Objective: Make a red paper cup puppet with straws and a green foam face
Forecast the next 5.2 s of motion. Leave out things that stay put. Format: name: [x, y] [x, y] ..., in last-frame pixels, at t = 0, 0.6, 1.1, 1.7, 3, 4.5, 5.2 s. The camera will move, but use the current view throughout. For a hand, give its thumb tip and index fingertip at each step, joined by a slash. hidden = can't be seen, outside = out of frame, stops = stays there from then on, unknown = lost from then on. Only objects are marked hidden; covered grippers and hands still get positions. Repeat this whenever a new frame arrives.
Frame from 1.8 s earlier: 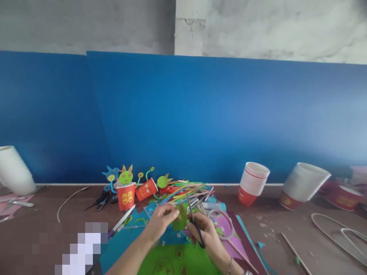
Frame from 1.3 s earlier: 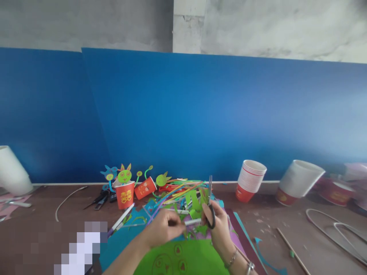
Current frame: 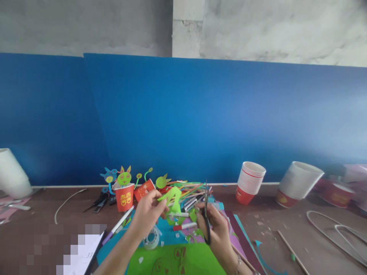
black-handled scissors: [206, 215] [185, 231] [188, 228] stops
green foam scrap: [173, 199] [185, 199] [181, 196] [182, 197] [182, 200] [186, 204] [188, 206]
left hand: [170, 201]/[164, 204] [177, 207]/[174, 213] [181, 211]/[177, 219] [181, 212]/[176, 220] [179, 210]/[174, 220] [183, 213]/[178, 220] [180, 211]/[176, 217]
right hand: [193, 217]/[194, 212] [174, 238]/[176, 234] [176, 234]/[178, 231] [177, 235]/[178, 231] [176, 234]/[178, 233] [176, 232]/[180, 236] [176, 232]/[178, 233]

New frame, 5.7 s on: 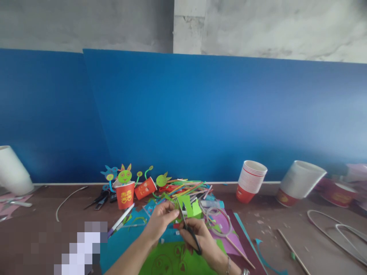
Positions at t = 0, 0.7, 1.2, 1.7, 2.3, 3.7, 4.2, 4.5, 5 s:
black-handled scissors: [188, 227] [189, 229] [187, 227] [189, 226] [197, 219] [188, 230] stops
green foam scrap: [188, 205] [191, 210] [190, 210] [188, 211] [184, 221] [195, 212] stops
small green foam cutout: hidden hidden hidden hidden [177, 213] [178, 203] stops
left hand: [181, 210]/[176, 217] [182, 215]/[177, 220] [181, 214]/[176, 219] [178, 211]/[175, 213] [182, 219]/[181, 222] [180, 209]/[177, 217] stops
right hand: [177, 229]/[178, 231] [176, 232]/[180, 238] [176, 232]/[179, 241] [178, 228]/[179, 235] [187, 219]/[191, 216] [178, 230]/[179, 231] [178, 231]/[179, 231] [178, 229]/[180, 231] [179, 230]/[180, 233]

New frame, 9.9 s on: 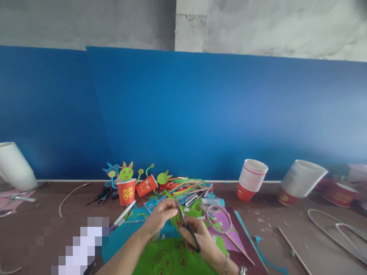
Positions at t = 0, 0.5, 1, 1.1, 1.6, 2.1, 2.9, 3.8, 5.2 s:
black-handled scissors: [186, 225] [190, 219] [193, 218] [195, 219] [197, 216] [197, 215] [189, 222] [193, 220] [193, 223]
red paper cup: [256, 167] [256, 167] [256, 167] [256, 167] [256, 167] [256, 167] [256, 167] [256, 167] [260, 154]
small clear tape roll: hidden [155, 233] [153, 232] [153, 232] [152, 232] [161, 229] [166, 228] hidden hidden
right hand: [176, 228]/[180, 230] [180, 220]/[184, 226] [184, 217]/[187, 214] [186, 214]/[191, 212] [195, 218]/[197, 215] [197, 221]/[197, 216] [198, 227]/[190, 221] [200, 223]/[194, 217] [267, 154]/[264, 156]

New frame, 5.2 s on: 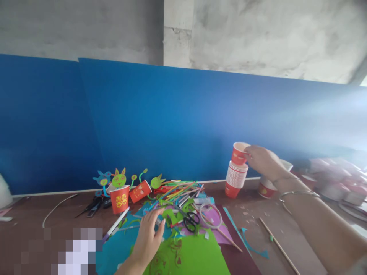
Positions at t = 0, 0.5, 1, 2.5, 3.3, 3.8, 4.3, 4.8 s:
black-handled scissors: [188, 218] [188, 218] [188, 218] [186, 207] [185, 212] [187, 211] [179, 217] [180, 216]
red paper cup: [240, 154] [162, 214] [155, 210] [156, 210] [160, 212] [164, 205] [162, 210] [161, 210]
right hand: [245, 153]/[244, 155] [172, 210]/[166, 214] unknown

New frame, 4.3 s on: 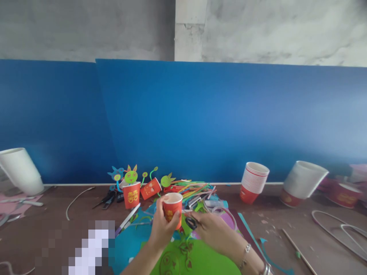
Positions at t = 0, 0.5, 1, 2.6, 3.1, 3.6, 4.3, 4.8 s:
black-handled scissors: [190, 219] [191, 219] [192, 211] [196, 207] [199, 215] [196, 232] stops
red paper cup: [173, 210] [172, 210] [172, 209] [178, 204] [171, 202] [162, 200] [174, 209] [174, 208]
left hand: [177, 210]/[169, 198] [175, 210]/[173, 208] [175, 210]/[172, 212] [181, 210]/[176, 195] [171, 203]/[169, 193] [164, 199]/[162, 191] [179, 215]/[174, 200] [178, 214]/[174, 200]
right hand: [195, 223]/[188, 228] [188, 219]/[188, 228] [186, 221]/[187, 236] [187, 215]/[186, 233] [199, 215]/[195, 217] [206, 214]/[198, 214] [224, 209]/[221, 214] [225, 229]/[218, 225]

